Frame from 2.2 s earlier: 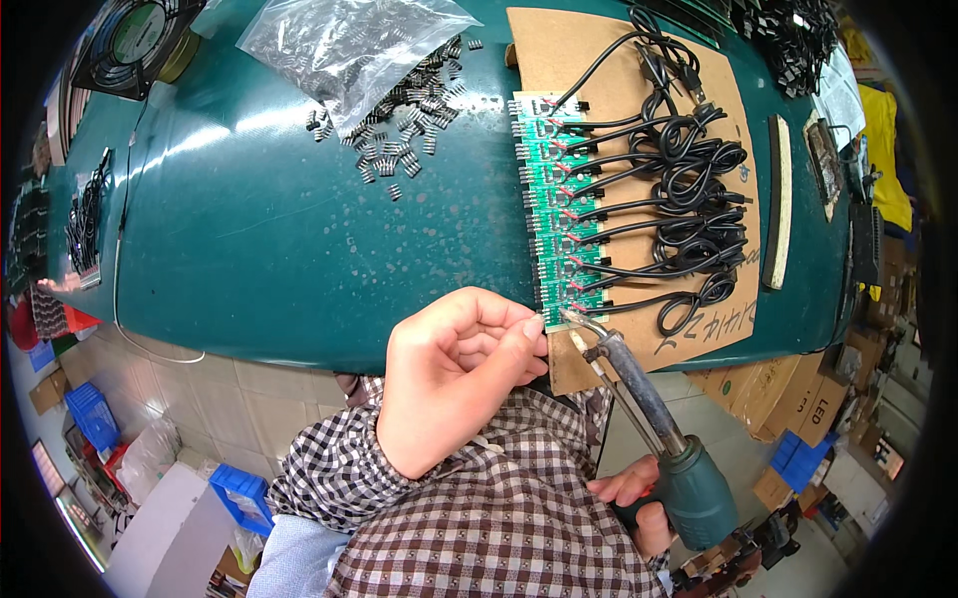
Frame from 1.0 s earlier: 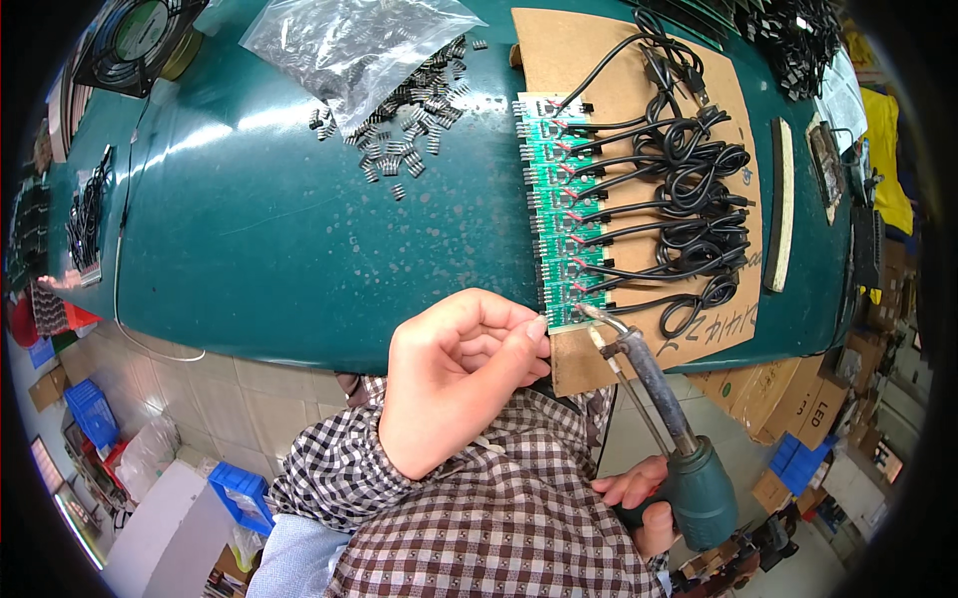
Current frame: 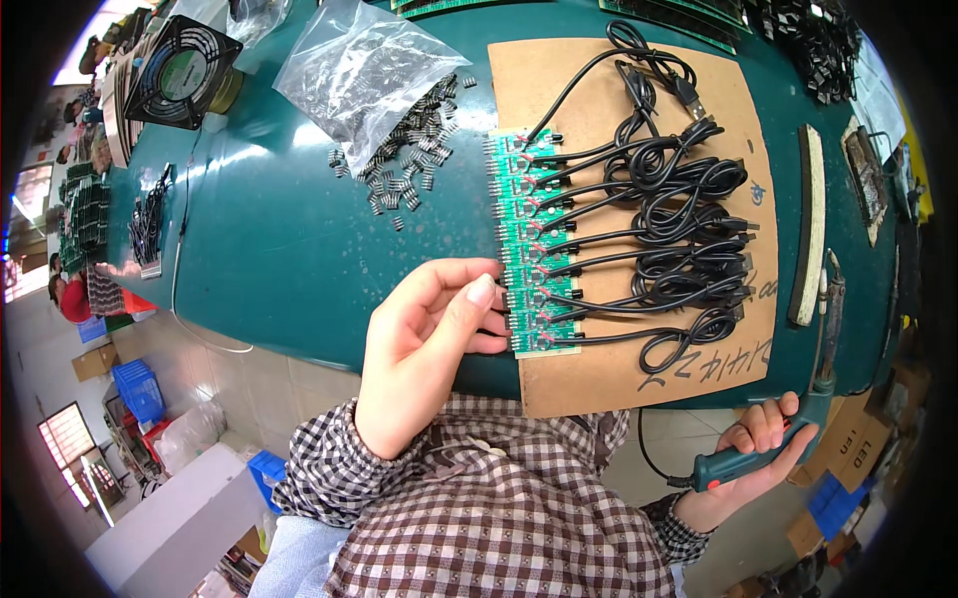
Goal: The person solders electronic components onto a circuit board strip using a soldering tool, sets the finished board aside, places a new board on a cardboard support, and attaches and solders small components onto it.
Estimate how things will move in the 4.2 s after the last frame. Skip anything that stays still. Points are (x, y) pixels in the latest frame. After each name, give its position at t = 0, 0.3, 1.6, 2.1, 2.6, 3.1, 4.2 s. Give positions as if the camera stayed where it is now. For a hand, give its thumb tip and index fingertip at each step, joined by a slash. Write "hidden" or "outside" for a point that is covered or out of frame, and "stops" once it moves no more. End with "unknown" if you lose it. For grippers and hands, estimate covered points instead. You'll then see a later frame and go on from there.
green soldering gun: (813, 410) (827, 399) (848, 332) (837, 339) (835, 343) (841, 344) (897, 392)
green circuit board strip with black cables: (536, 242) (535, 239) (147, 270) stops
green circuit board strip with black cables: hidden hidden outside outside outside hidden (533, 248)
left hand: (485, 287)/(493, 270) (552, 252)/(514, 224) (139, 267)/(138, 268) outside unknown
right hand: (812, 423)/(791, 405) (824, 413)/(807, 396) (855, 335)/(839, 315) (838, 349)/(823, 326) (833, 355)/(820, 328) (843, 354)/(830, 328) (891, 405)/(875, 380)

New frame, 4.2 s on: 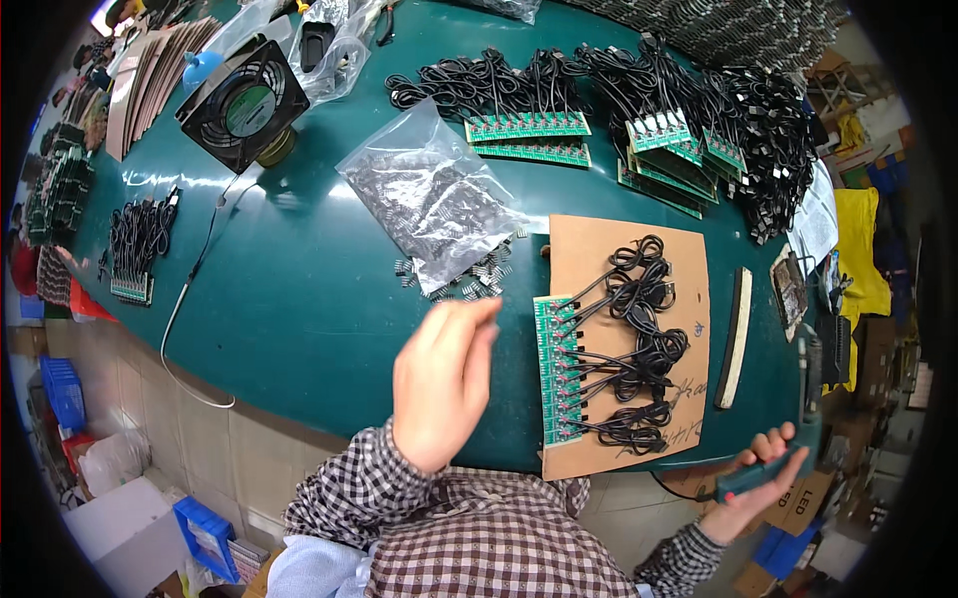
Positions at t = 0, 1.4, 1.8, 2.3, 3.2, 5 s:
green soldering gun: (807, 434) (765, 424) (680, 365) (678, 368) (685, 439) (655, 430)
small black pin connector: hidden (483, 307) (584, 406) (586, 416) (534, 316) hidden
left hand: (498, 334)/(500, 315) (475, 316)/(472, 302) (564, 413)/(579, 387) (560, 430)/(569, 414) (527, 322)/(527, 326) unknown
right hand: (803, 443)/(785, 430) (757, 462)/(730, 430) (583, 430)/(621, 376) (588, 425)/(614, 393) (667, 477)/(660, 435) (635, 468)/(631, 436)

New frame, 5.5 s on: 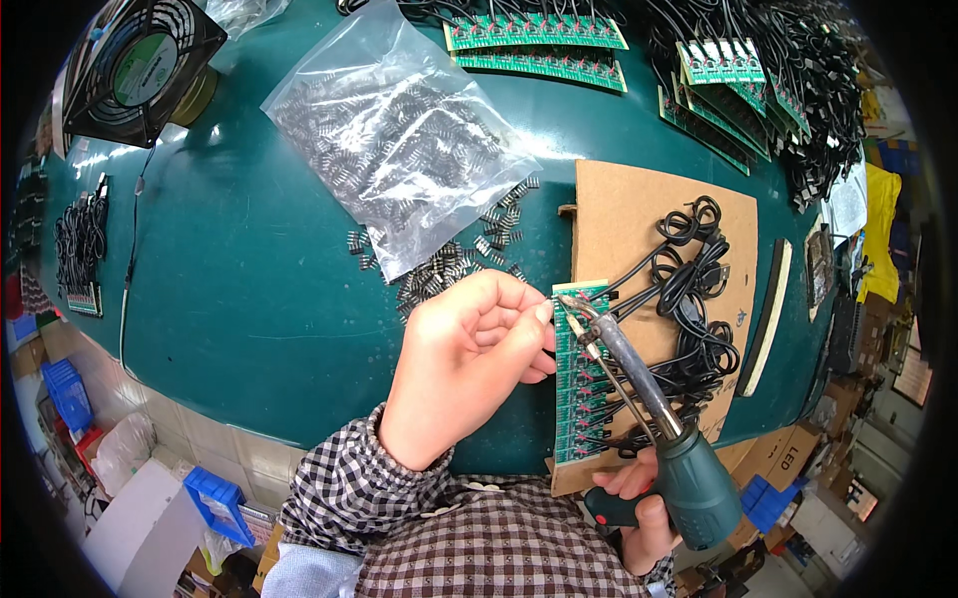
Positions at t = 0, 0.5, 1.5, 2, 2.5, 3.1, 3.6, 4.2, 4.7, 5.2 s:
green soldering gun: (681, 448) (678, 454) (683, 450) (681, 454) (692, 460) (718, 455) (729, 460) (732, 419) (705, 439) (702, 468)
small black pin connector: hidden hidden hidden hidden hidden hidden hidden (633, 465) (594, 452) (555, 322)
right hand: (654, 498)/(650, 445) (651, 503)/(650, 452) (652, 496)/(650, 452) (651, 501)/(649, 456) (664, 507)/(658, 462) (697, 506)/(679, 458) (709, 510)/(689, 456) (629, 477)/(665, 444) (612, 475)/(635, 452) (668, 512)/(668, 460)

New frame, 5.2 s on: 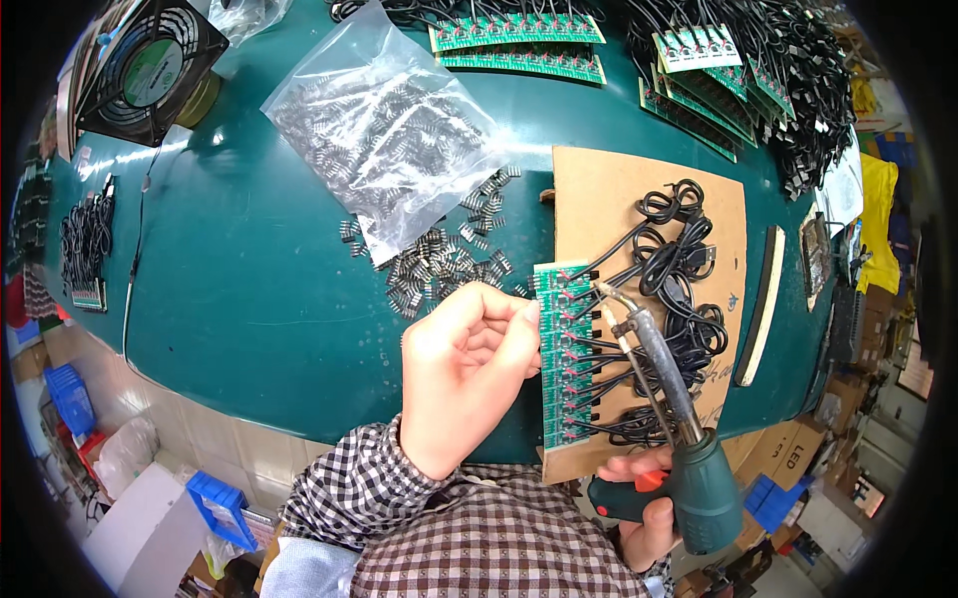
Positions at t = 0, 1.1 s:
green soldering gun: (696, 453) (674, 451)
right hand: (663, 498)/(662, 446) (644, 499)/(638, 455)

